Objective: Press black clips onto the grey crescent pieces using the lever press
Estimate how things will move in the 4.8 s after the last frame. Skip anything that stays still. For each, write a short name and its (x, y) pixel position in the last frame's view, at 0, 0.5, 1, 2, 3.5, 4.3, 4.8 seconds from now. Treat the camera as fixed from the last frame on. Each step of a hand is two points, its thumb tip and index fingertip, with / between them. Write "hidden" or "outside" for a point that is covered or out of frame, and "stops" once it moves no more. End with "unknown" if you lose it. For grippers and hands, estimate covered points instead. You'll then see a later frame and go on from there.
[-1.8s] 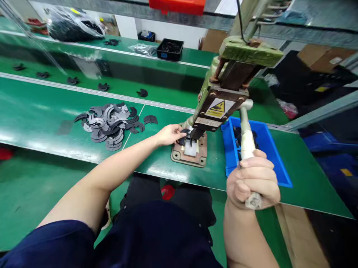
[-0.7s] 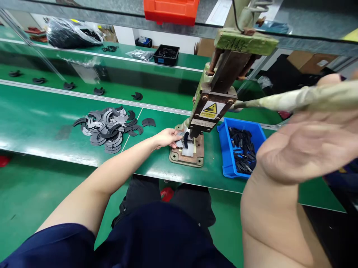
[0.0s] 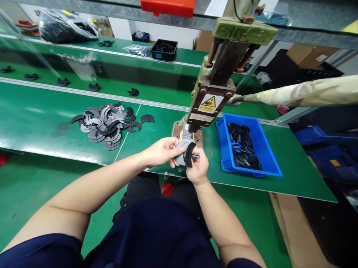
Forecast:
press lever with taped handle: (302, 94) (302, 94) (302, 94) (302, 94) (302, 94) (302, 94) (269, 130)
grey crescent assembly with black clip: (185, 153) (185, 154) (185, 150) (154, 94) stops
black clip: hidden hidden hidden hidden (219, 153) (190, 135) (191, 136)
left hand: (190, 150)/(179, 151) (183, 148)/(176, 148) (185, 142)/(179, 146) (171, 127)/(172, 124) (191, 154)/(193, 147) (180, 137)/(182, 137) (183, 136)/(186, 137)
right hand: (185, 155)/(186, 152) (187, 157)/(186, 154) (191, 158)/(192, 150) (228, 158)/(231, 151) (217, 159)/(221, 146) (274, 142)/(291, 115) (277, 155)/(268, 148)

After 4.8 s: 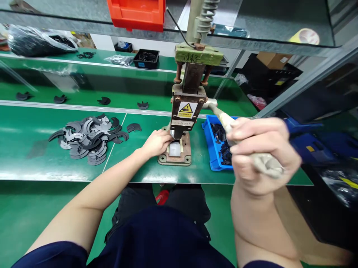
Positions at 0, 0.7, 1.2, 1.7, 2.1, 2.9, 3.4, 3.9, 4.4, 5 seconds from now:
press lever with taped handle: (234, 130) (214, 135) stops
grey crescent piece: (134, 127) (134, 127) (133, 126) (135, 120) (154, 133) (170, 136) (173, 141) stops
grey crescent piece: (134, 129) (134, 129) (134, 129) (134, 129) (134, 129) (134, 129) (134, 129) (136, 128) (155, 136) (165, 134)
left hand: (170, 141)/(173, 141) (137, 125)/(137, 120) (133, 128)/(137, 124) (135, 121)/(138, 119) (158, 137)/(154, 136) (177, 141)/(170, 139) (175, 138)/(170, 139) (136, 130)/(138, 126) (151, 138)/(155, 136) (169, 137)/(164, 139)
right hand: (238, 153)/(233, 148) (208, 169)/(206, 171) (209, 168)/(207, 173) stops

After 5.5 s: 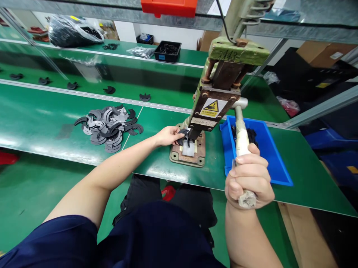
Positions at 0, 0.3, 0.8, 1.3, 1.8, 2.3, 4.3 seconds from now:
press lever with taped handle: (242, 141) (242, 141) (242, 141) (273, 129) (348, 100) stops
black clip: (191, 140) (191, 140) (191, 140) (190, 139) (188, 161) (191, 161) hidden
grey crescent piece: (189, 141) (189, 141) (189, 141) (188, 139) (186, 159) (182, 159) (167, 96)
grey crescent piece: (182, 135) (182, 135) (183, 136) (182, 138) (175, 157) (177, 159) (167, 96)
left hand: (187, 136)/(180, 136) (186, 137)/(180, 137) (188, 137)/(179, 138) (187, 137)/(179, 139) (185, 155)/(171, 154) (187, 154)/(173, 155) (172, 124)/(170, 124)

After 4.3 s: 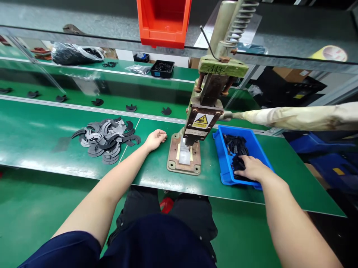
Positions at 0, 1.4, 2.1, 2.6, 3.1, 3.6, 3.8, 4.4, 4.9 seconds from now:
press lever with taped handle: (299, 118) (299, 118) (299, 118) (299, 118) (293, 121) (230, 150) stops
black clip: hidden (239, 158) (187, 170) (189, 166) (185, 149) stops
grey crescent piece: (135, 138) (135, 138) (135, 138) (135, 138) (135, 138) (135, 138) (135, 138) (140, 138) (165, 144)
left hand: (168, 134)/(165, 134) (166, 139)/(163, 140) (187, 177)/(192, 169) (187, 173)/(187, 165) (183, 149)/(184, 150) (183, 149)/(184, 150) (172, 146)/(174, 144) (140, 139)/(142, 138) (167, 146)/(163, 147)

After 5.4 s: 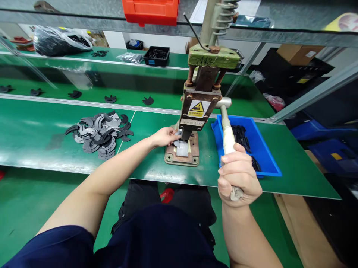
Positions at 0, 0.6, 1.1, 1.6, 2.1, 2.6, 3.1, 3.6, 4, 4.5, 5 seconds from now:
grey crescent piece: (125, 138) (125, 138) (125, 138) (128, 135) (128, 138) (158, 145) (159, 147) (157, 143) (165, 137) (174, 139) (175, 137)
left hand: (184, 138)/(174, 138) (186, 140)/(182, 138) (170, 132)/(167, 134) (128, 136)/(132, 130) (135, 136)/(132, 134) (155, 138)/(156, 138) (157, 151)/(166, 145) (158, 147)/(155, 145) (168, 140)/(162, 136) (180, 137)/(173, 137) (180, 137)/(173, 138)

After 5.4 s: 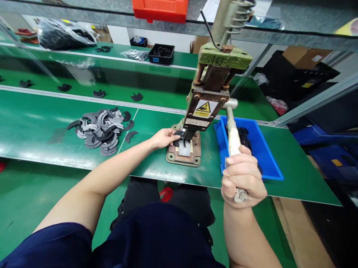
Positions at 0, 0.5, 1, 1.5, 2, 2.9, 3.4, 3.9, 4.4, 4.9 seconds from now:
press lever with taped handle: (234, 141) (233, 141) (322, 101) (326, 99) stops
black clip: (186, 140) (186, 140) (187, 140) (186, 154) (188, 160) hidden hidden hidden hidden hidden
grey crescent piece: (184, 140) (184, 140) (184, 139) (181, 151) (180, 158) (165, 135) (162, 99) stops
grey crescent piece: (178, 137) (178, 138) (178, 139) (171, 151) (178, 162) (165, 135) (162, 99) stops
black clip: hidden hidden hidden hidden hidden hidden hidden hidden (236, 155) (243, 144)
left hand: (182, 138)/(177, 138) (184, 138)/(175, 140) (183, 137)/(178, 140) (179, 147)/(168, 150) (181, 153)/(171, 158) (167, 132)/(162, 136) (165, 109)/(163, 108) (165, 125)/(163, 122) (166, 131)/(163, 128) (166, 130)/(162, 128)
right hand: (224, 180)/(224, 183) (223, 179)/(224, 182) (333, 101)/outside (192, 156)/(194, 147) (183, 162)/(182, 159) (197, 164)/(197, 157) (234, 166)/(233, 162) unknown

